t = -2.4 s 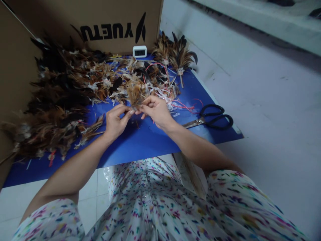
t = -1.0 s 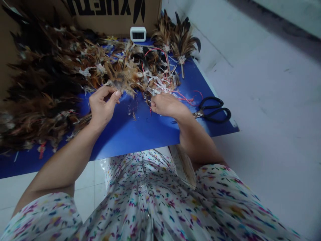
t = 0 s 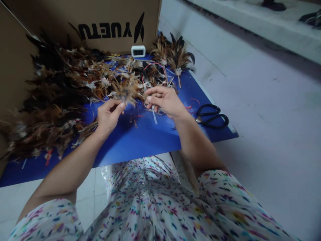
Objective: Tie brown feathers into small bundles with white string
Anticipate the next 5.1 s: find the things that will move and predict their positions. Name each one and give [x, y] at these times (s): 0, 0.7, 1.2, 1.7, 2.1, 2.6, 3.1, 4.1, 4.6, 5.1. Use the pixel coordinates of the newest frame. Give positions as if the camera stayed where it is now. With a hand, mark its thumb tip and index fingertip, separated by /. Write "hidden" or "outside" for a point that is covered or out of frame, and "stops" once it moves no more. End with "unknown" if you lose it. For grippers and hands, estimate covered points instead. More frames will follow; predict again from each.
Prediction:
small bundle of light brown feathers: [125, 92] [129, 95] [133, 96] [133, 97] [133, 97] [134, 96] [132, 95] [116, 89] stops
left hand: [124, 103]/[124, 107] [130, 107]/[128, 110] [133, 109]/[130, 114] [132, 111]/[130, 114] [134, 111]/[131, 114] [134, 111]/[131, 114] [134, 110]/[130, 113] [121, 102]/[118, 104] [120, 101]/[117, 104] [119, 97]/[117, 103]
right hand: [144, 99]/[145, 95] [137, 107]/[134, 109] [137, 109]/[134, 111] [137, 110]/[136, 112] [137, 110]/[135, 112] [136, 110]/[135, 111] [136, 109]/[132, 106] [142, 104]/[139, 104] [141, 104]/[139, 105] [140, 108]/[133, 110]

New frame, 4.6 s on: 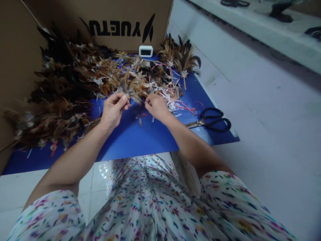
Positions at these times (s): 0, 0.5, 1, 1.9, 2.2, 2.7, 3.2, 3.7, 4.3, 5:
small bundle of light brown feathers: [125, 86] [124, 85] [124, 85] [133, 91] [134, 91] [134, 91] [127, 86] [134, 93] [137, 94] [136, 91]
left hand: [129, 97]/[125, 101] [128, 94]/[124, 100] [129, 95]/[124, 100] [135, 102]/[131, 104] [136, 103]/[131, 104] [137, 103]/[133, 105] [130, 96]/[127, 100] [137, 104]/[133, 107] [140, 108]/[137, 110] [138, 104]/[135, 107]
right hand: [147, 102]/[145, 104] [145, 106]/[139, 108] [148, 105]/[142, 108] [152, 95]/[150, 92] [151, 97]/[149, 93] [147, 103]/[146, 95] [150, 101]/[152, 92] [140, 107]/[138, 103] [144, 102]/[143, 103] [149, 100]/[147, 102]

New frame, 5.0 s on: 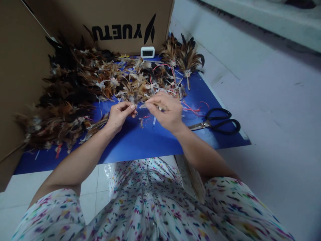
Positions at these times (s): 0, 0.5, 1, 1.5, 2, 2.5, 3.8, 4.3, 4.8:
small bundle of light brown feathers: [135, 94] [138, 94] [139, 94] [139, 95] [140, 96] [141, 96] [138, 98] [130, 91] [121, 84]
left hand: [138, 106]/[135, 109] [140, 109]/[138, 113] [140, 110]/[138, 114] [142, 111]/[139, 114] [142, 111]/[139, 115] [143, 113]/[140, 116] [140, 112]/[137, 118] unknown
right hand: [147, 103]/[146, 104] [144, 104]/[143, 106] [145, 104]/[144, 107] [144, 105]/[143, 108] [143, 104]/[143, 107] [143, 106]/[143, 108] [153, 93]/[152, 93] [154, 96]/[153, 98] [154, 117]/[151, 118]

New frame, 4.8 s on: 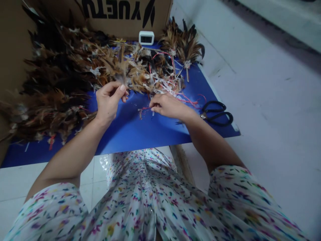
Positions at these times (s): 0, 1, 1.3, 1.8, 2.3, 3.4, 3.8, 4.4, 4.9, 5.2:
small bundle of light brown feathers: [120, 70] [139, 86] [134, 82] [129, 78] [132, 81] [138, 84] [138, 84] [134, 82] [137, 83] [134, 81]
short pink string: [146, 108] [142, 101] [141, 98] [141, 92] [141, 96] [142, 98] [141, 100] [143, 93] [142, 97] [140, 97]
left hand: [126, 85]/[125, 90] [142, 101]/[139, 103] [139, 97]/[136, 101] [133, 91]/[130, 95] [137, 94]/[134, 97] [142, 101]/[139, 103] [142, 100]/[137, 105] [138, 96]/[134, 100] [141, 99]/[136, 101] [138, 95]/[134, 99]
right hand: [153, 108]/[150, 110] [143, 101]/[144, 102] [143, 99]/[145, 97] [152, 90]/[154, 89] [147, 94]/[146, 95] [145, 98]/[146, 102] [143, 101]/[144, 104] [149, 95]/[149, 99] [145, 98]/[146, 103] [144, 98]/[146, 102]

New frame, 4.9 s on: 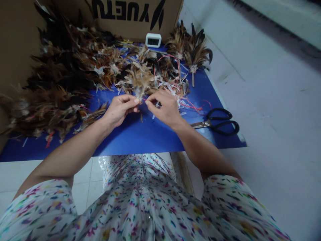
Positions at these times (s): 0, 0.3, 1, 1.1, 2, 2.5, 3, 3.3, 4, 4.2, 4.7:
small bundle of light brown feathers: [140, 84] [137, 83] [135, 81] [135, 82] [132, 80] [143, 87] [144, 86] [140, 87] [139, 83] [136, 79] [139, 81]
short pink string: [143, 100] [142, 99] [143, 99] [143, 99] [141, 97] [143, 101] [145, 99] [142, 106] [143, 97] [140, 97] [141, 99]
left hand: [142, 101]/[138, 104] [140, 98]/[135, 101] [139, 97]/[133, 103] [138, 97]/[133, 103] [134, 95]/[131, 101] [137, 105]/[138, 109] [139, 103]/[138, 106] [138, 102]/[137, 106] [141, 104]/[140, 106] [139, 100]/[137, 101] [140, 101]/[139, 101]

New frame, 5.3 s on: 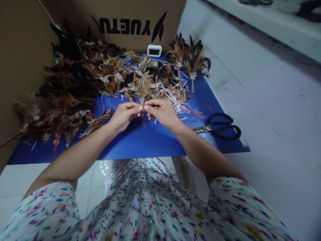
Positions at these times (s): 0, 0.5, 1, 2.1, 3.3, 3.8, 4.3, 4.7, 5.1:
small bundle of light brown feathers: [143, 91] [145, 91] [145, 91] [147, 92] [147, 93] [146, 94] stops
left hand: [146, 109]/[142, 109] [147, 110]/[143, 111] [146, 108]/[144, 112] [141, 100]/[141, 104] [147, 108]/[143, 110] [146, 107]/[141, 109] [146, 111]/[142, 110] [146, 106]/[141, 108] [146, 107]/[141, 108]
right hand: [142, 107]/[143, 107] [144, 107]/[143, 109] [142, 105]/[148, 110] [146, 104]/[153, 107] [144, 105]/[150, 109] [142, 109]/[149, 112] [142, 112]/[151, 114] [143, 111]/[150, 113] [145, 111]/[147, 112]

